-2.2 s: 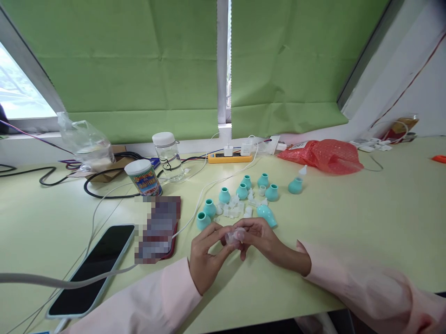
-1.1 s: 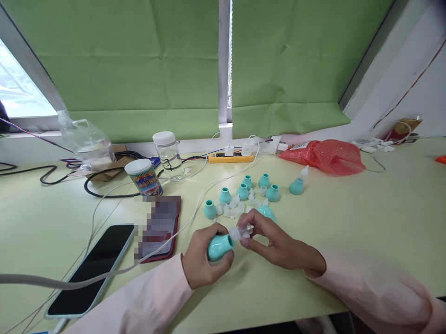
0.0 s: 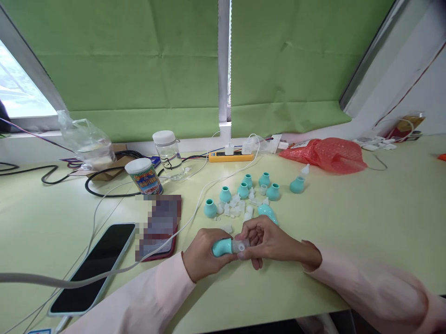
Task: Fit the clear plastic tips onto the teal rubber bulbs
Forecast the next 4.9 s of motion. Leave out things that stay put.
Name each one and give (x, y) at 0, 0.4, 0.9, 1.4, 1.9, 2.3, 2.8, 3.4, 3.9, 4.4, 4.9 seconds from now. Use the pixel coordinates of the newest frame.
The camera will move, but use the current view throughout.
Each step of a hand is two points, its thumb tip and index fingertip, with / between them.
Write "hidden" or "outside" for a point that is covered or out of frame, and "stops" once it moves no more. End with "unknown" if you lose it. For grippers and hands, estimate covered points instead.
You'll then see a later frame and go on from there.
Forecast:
teal rubber bulb: (222, 248) (223, 248) (221, 249) (216, 243) (215, 240) (215, 243) (214, 246) (289, 201) stops
clear plastic connector: (238, 247) (237, 243) (238, 242) (233, 232) (229, 234) (230, 236) (228, 240) (292, 191) stops
translucent pointed tip: hidden hidden hidden (225, 207) (240, 230) (242, 234) (241, 237) (294, 186) (295, 188) (297, 187) (299, 187)
left hand: (239, 256)/(232, 251) (232, 250)/(235, 241) (235, 251)/(235, 243) (232, 242)/(229, 235) (238, 240)/(234, 241) (238, 243)/(237, 244) (236, 244)/(237, 242) (226, 237)/(226, 225) (222, 237)/(225, 231) (220, 238)/(222, 232) (215, 235)/(223, 226)
right hand: (242, 262)/(241, 249) (236, 246)/(240, 244) (241, 213)/(241, 209) (222, 206)/(222, 206) (247, 236)/(242, 225) (249, 243)/(240, 230) (244, 248)/(241, 236) (293, 178)/(300, 185) (292, 186)/(302, 189) (281, 180)/(284, 179) (235, 219)/(234, 213)

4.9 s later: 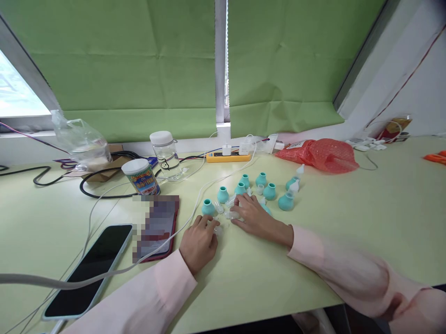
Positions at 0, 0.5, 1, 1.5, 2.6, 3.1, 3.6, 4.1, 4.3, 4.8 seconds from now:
teal rubber bulb: (208, 208) (208, 208) (208, 208) (208, 208) (208, 208) (208, 208) (205, 213) (210, 225) (211, 228) (213, 232)
clear plastic connector: hidden (220, 224) (216, 222) (224, 230) (205, 211) (206, 200) (204, 209) (232, 218) (234, 224) (234, 232)
left hand: (213, 234)/(221, 226) (222, 224)/(223, 222) (224, 226)/(220, 223) (231, 234)/(231, 231) (210, 216)/(208, 208) (208, 212)/(199, 195) (209, 214)/(201, 199) (212, 215)/(216, 218) (227, 232)/(223, 220) (232, 242)/(227, 229)
right hand: (233, 218)/(231, 212) (232, 219)/(224, 225) (248, 218)/(241, 216) (242, 222)/(238, 217) (224, 217)/(222, 202) (209, 209)/(205, 202) (207, 215)/(203, 206) (234, 226)/(229, 219) (238, 231)/(233, 222) (238, 239)/(234, 238)

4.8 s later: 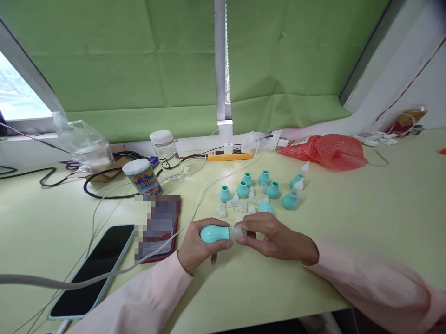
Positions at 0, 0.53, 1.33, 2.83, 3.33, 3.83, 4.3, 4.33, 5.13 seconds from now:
teal rubber bulb: (214, 234) (216, 240) (200, 222) (205, 233) (196, 225) (190, 222) (201, 224) (201, 224) (206, 241)
clear plastic connector: (236, 233) (236, 232) (220, 214) (228, 230) (218, 215) (211, 208) (215, 212) (215, 211) (213, 215)
translucent pointed tip: hidden hidden (237, 198) (238, 228) (228, 210) (229, 205) hidden hidden hidden
left hand: (234, 243)/(229, 229) (235, 247)/(232, 231) (217, 222)/(215, 214) (228, 240)/(223, 228) (217, 224)/(213, 215) (208, 215)/(205, 210) (200, 205)/(206, 208) (203, 207)/(207, 209) (212, 216)/(220, 224)
right hand: (240, 241)/(237, 239) (236, 229)/(239, 243) (240, 196)/(237, 196) (247, 235)/(248, 238) (236, 209)/(232, 208) (237, 204)/(235, 208) (230, 224)/(227, 220) (230, 227)/(228, 223) (224, 219)/(217, 216)

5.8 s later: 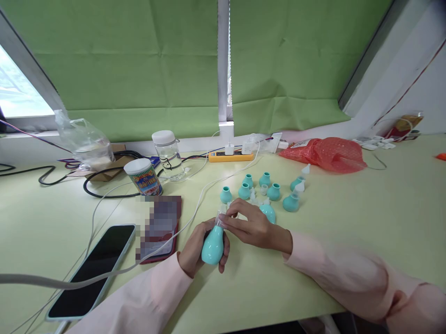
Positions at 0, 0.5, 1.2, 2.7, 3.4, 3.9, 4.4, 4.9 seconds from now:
teal rubber bulb: (213, 246) (213, 249) (210, 246) (212, 245) (212, 244) (209, 239) (236, 179) (239, 184)
clear plastic connector: (220, 221) (221, 222) (218, 223) (226, 237) (224, 236) (219, 224) (236, 171) (237, 172)
translucent pointed tip: hidden hidden hidden (234, 231) (232, 231) (228, 215) (237, 165) (238, 167)
left hand: (219, 219)/(229, 231) (219, 220)/(225, 233) (219, 221)/(223, 227) (231, 243)/(236, 230) (233, 241)/(238, 236) (219, 239)/(218, 213) (219, 234)/(223, 219) (217, 234)/(220, 227)
right hand: (226, 224)/(220, 221) (226, 229)/(222, 225) (233, 216)/(234, 213) (243, 233)/(239, 234) (238, 236)/(236, 235) (233, 210)/(229, 208) (233, 159)/(236, 163) (230, 177)/(229, 172)

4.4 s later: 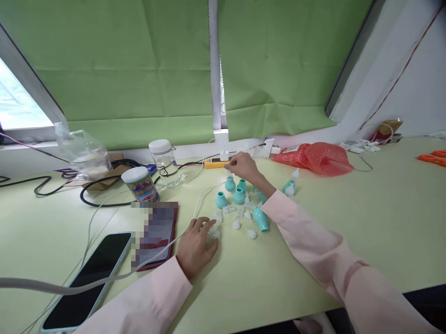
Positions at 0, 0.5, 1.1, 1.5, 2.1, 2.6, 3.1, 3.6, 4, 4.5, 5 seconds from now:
clear plastic connector: (219, 216) (219, 216) (223, 217) (239, 232) (233, 236) (233, 239) (232, 241) (231, 242) (228, 242) (222, 240) (221, 232)
left hand: (214, 238)/(218, 224) (212, 239)/(215, 232) (219, 231)/(224, 227) (216, 225)/(221, 221) (227, 241)/(230, 235) (225, 243)/(233, 237) (227, 251)/(232, 236) (227, 251)/(234, 238) (230, 241)/(232, 234) (227, 238)/(227, 235) (226, 241)/(225, 228)
right hand: (227, 166)/(230, 169) (224, 182)/(223, 178) (229, 221)/(223, 219) (238, 238)/(233, 233) (233, 245)/(229, 235) (232, 248)/(227, 238) (232, 246)/(228, 238) (229, 250)/(227, 240) (233, 249)/(228, 241) (233, 242)/(228, 221) (239, 198)/(242, 192)

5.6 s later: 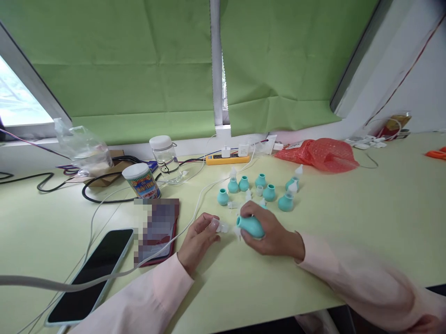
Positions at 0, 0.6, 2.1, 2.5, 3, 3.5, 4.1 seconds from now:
teal rubber bulb: (251, 226) (245, 239) (252, 222) (254, 235) (251, 239) (250, 240) (251, 244)
clear plastic connector: (222, 227) (226, 235) (236, 221) (237, 232) (236, 235) (237, 239) (236, 242)
translucent pointed tip: hidden hidden (229, 233) (216, 223) (226, 231) (227, 236) (226, 240)
left hand: (218, 222)/(218, 223) (227, 236)/(225, 233) (225, 236)/(231, 233) (222, 230)/(223, 222) (224, 231)/(226, 230) (228, 237)/(228, 236) (229, 240)/(226, 243)
right hand: (244, 230)/(242, 218) (242, 239)/(237, 238) (238, 233)/(242, 219) (243, 238)/(242, 230) (241, 244)/(236, 233) (240, 246)/(235, 240) (236, 254)/(236, 255)

